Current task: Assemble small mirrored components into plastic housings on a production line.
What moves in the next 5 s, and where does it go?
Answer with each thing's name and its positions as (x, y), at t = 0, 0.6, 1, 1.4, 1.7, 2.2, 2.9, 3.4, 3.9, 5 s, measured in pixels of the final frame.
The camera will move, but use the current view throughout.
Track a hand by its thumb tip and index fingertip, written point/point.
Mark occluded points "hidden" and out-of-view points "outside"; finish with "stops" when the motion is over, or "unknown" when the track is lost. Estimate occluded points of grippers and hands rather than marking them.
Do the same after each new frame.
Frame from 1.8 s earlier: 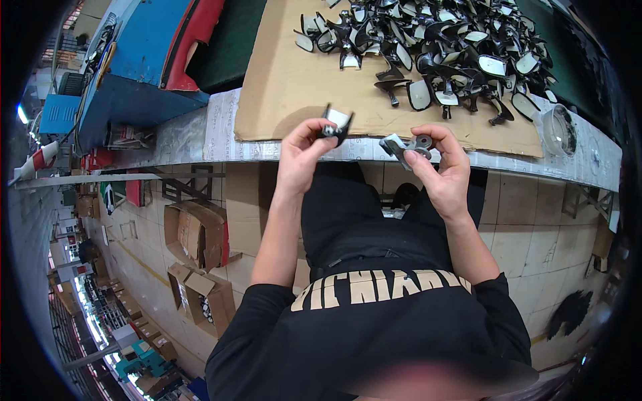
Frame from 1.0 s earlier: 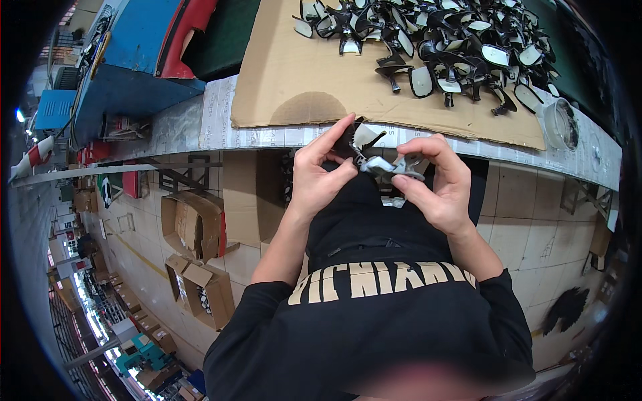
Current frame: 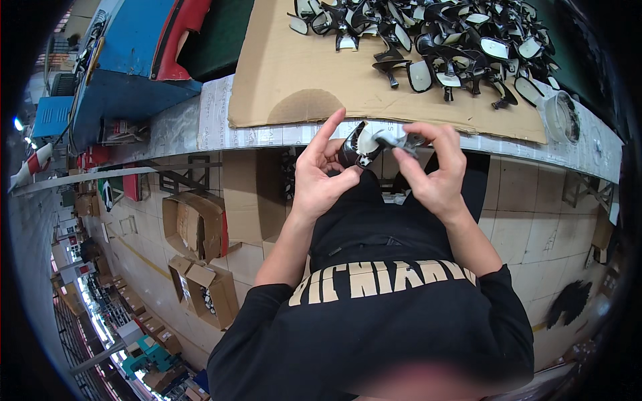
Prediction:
metal clip tool with white pad: (399, 142) (428, 122) (437, 129) (431, 129) (421, 128) (429, 115) (471, 119) (497, 123) (513, 141) (497, 96)
black and white plastic piece: (360, 147) (265, 173) hidden hidden hidden hidden hidden hidden hidden hidden
black and white plastic piece: (419, 76) (419, 76) (419, 76) (367, 79) (370, 116) (368, 97) (311, 70) (305, 71) (308, 75) (336, 64)
left hand: (358, 171)/(338, 112) (264, 188)/(258, 145) (363, 84)/(361, 68) (349, 84)/(347, 75) (351, 122)/(354, 112) (347, 104)/(350, 96) (291, 74)/(311, 57) (281, 83)/(299, 63) (283, 81)/(299, 61) (314, 64)/(324, 50)
right hand: (402, 151)/(409, 132) (429, 128)/(437, 110) (435, 135)/(444, 118) (429, 138)/(439, 120) (423, 135)/(435, 110) (433, 120)/(437, 103) unknown

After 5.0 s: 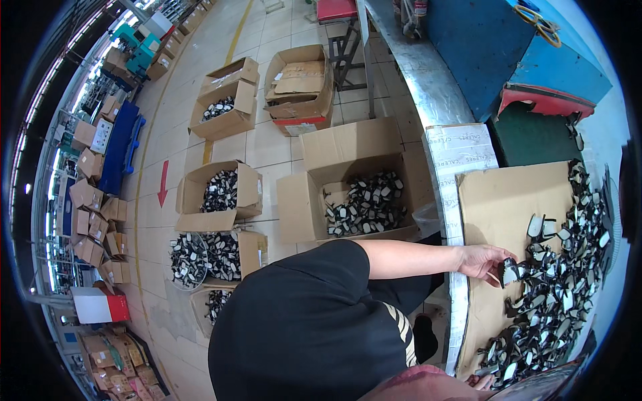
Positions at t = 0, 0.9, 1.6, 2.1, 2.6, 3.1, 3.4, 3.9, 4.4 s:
metal clip tool with white pad: (483, 373) (470, 376) (466, 380) (470, 363) (469, 352) (466, 358) (468, 348) (474, 348) (477, 336)
black and white plastic piece: (508, 272) (499, 277) (423, 295) hidden hidden hidden hidden hidden hidden
left hand: (507, 252)/(516, 255) (504, 260)/(509, 260) (426, 313)/(424, 309) (436, 319)/(437, 311) (426, 332)/(430, 324) (420, 311)/(427, 302) (410, 315)/(422, 309) (426, 294)/(445, 292) (427, 282)/(435, 278)
right hand: (482, 379)/(489, 376) (479, 381)/(486, 377) (469, 391)/(477, 387) (472, 372)/(483, 365) (473, 359)/(481, 347) (469, 364)/(477, 351) (469, 358)/(477, 343) (477, 354)/(485, 343) (480, 342)/(487, 332)

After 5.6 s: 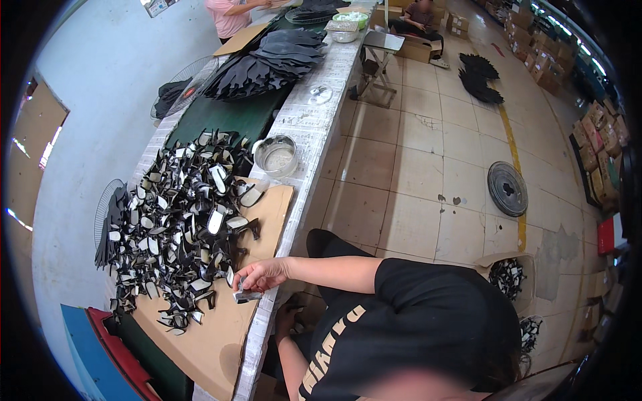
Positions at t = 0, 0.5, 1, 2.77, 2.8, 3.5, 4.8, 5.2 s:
metal clip tool with white pad: (246, 293) (247, 294) (246, 291) (262, 330) (263, 330) (263, 324) (267, 300) (265, 317)
black and white plastic piece: hidden hidden hidden (261, 334) (262, 334) (271, 333) (273, 365) hidden
black and white plastic piece: hidden hidden hidden (284, 351) (285, 351) (292, 354) (286, 382) (275, 381)
left hand: (297, 310)/(294, 306) (297, 308)/(294, 304) (300, 310)/(294, 309) (258, 343)/(261, 328) (259, 343)/(260, 328) (271, 344)/(268, 329) (268, 375)/(268, 368) (263, 389)/(258, 380)
right hand: (242, 288)/(235, 290) (244, 289)/(236, 290) (243, 285)/(235, 289) (273, 327)/(254, 321) (274, 328)/(256, 321) (272, 323)/(255, 316) (273, 302)/(261, 291) (271, 317)/(258, 308)

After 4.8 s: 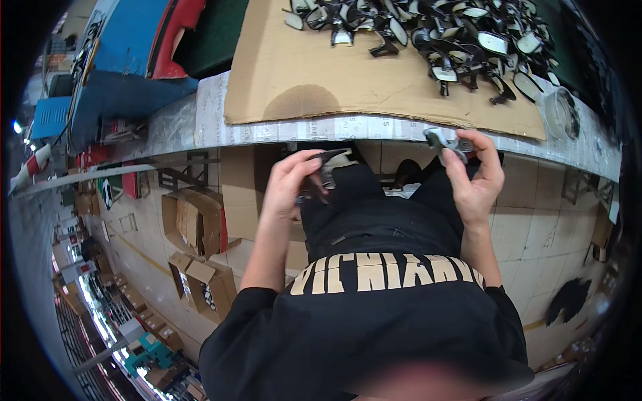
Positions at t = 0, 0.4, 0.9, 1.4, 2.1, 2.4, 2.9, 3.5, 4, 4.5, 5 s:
metal clip tool with white pad: (446, 143) (422, 145) (412, 156) (406, 175) (405, 158) (433, 140) (430, 138) (436, 128) (454, 105) stops
black and white plastic piece: (313, 188) (306, 172) (385, 150) (375, 146) (382, 144) (379, 145) (385, 156) (331, 149) hidden hidden hidden
black and white plastic piece: hidden hidden hidden hidden hidden hidden hidden hidden hidden (390, 39) (394, 65)
left hand: (315, 163)/(323, 156) (287, 163)/(293, 148) (366, 156)/(365, 131) (358, 153)/(356, 127) (361, 151)/(362, 131) (358, 152)/(360, 132) (362, 162)/(365, 138) (302, 151)/(313, 134) (276, 110)/(271, 92) (373, 3)/outside (376, 29)/(347, 14)
right hand: (447, 153)/(460, 134) (425, 154)/(433, 134) (411, 164)/(426, 148) (409, 183)/(420, 159) (409, 167)/(421, 148) (431, 151)/(444, 136) (429, 148)/(442, 130) (436, 133)/(447, 116) (458, 104)/(461, 93) stops

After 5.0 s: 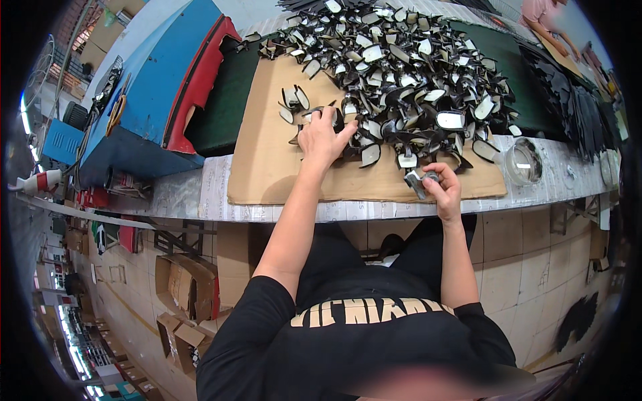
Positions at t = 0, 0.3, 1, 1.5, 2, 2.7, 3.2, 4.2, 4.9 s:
metal clip tool with white pad: (420, 181) (430, 184) (533, 156) (533, 156) (549, 172) (554, 198) (440, 200) (399, 213) (375, 228)
black and white plastic piece: hidden hidden (319, 173) (315, 174) (315, 174) (324, 178) (317, 179) (361, 207) (360, 220)
black and white plastic piece: (370, 154) (379, 167) (361, 173) stops
left hand: (355, 125)/(332, 111) (364, 142)/(338, 119) (312, 156)/(299, 138) (305, 162)/(300, 149) (308, 165)/(303, 153) (324, 184)/(320, 168) (321, 180)/(313, 173) (359, 216)/(356, 197) (363, 236)/(352, 201)
right hand: (426, 179)/(426, 170) (436, 182)/(434, 171) (531, 162)/(537, 156) (530, 160)/(536, 156) (546, 174)/(551, 167) (555, 192)/(558, 182) (447, 196)/(446, 183) (403, 216)/(404, 200) (382, 236)/(388, 220)

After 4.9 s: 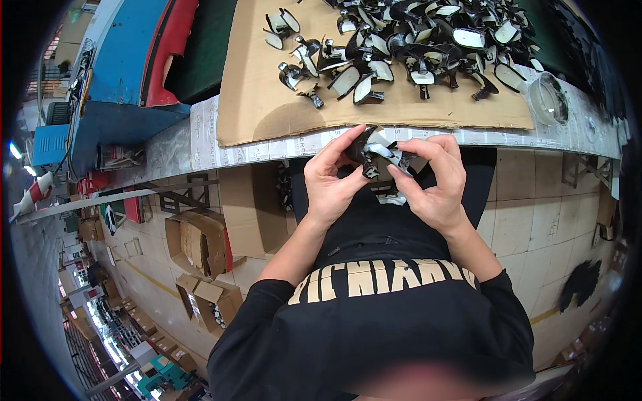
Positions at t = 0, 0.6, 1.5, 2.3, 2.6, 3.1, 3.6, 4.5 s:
metal clip tool with white pad: (389, 157) (392, 164) (429, 135) (420, 141) (413, 152) (371, 146) (381, 157) (418, 130)
black and white plastic piece: (312, 96) (312, 96) (312, 96) (303, 97) (309, 103) (334, 147) (351, 150) (347, 149)
left hand: (374, 168)/(358, 126) (373, 175)/(363, 132) (362, 176)/(353, 133) (301, 106)/(290, 88) (300, 111)/(302, 106) (329, 151)/(328, 134) (340, 156)/(340, 139) (323, 151)/(331, 140)
right hand: (398, 167)/(406, 147) (401, 172)/(407, 149) (431, 145)/(443, 127) (425, 149)/(433, 131) (415, 158)/(423, 133) (380, 158)/(386, 137) (391, 166)/(396, 141) (419, 140)/(429, 120)

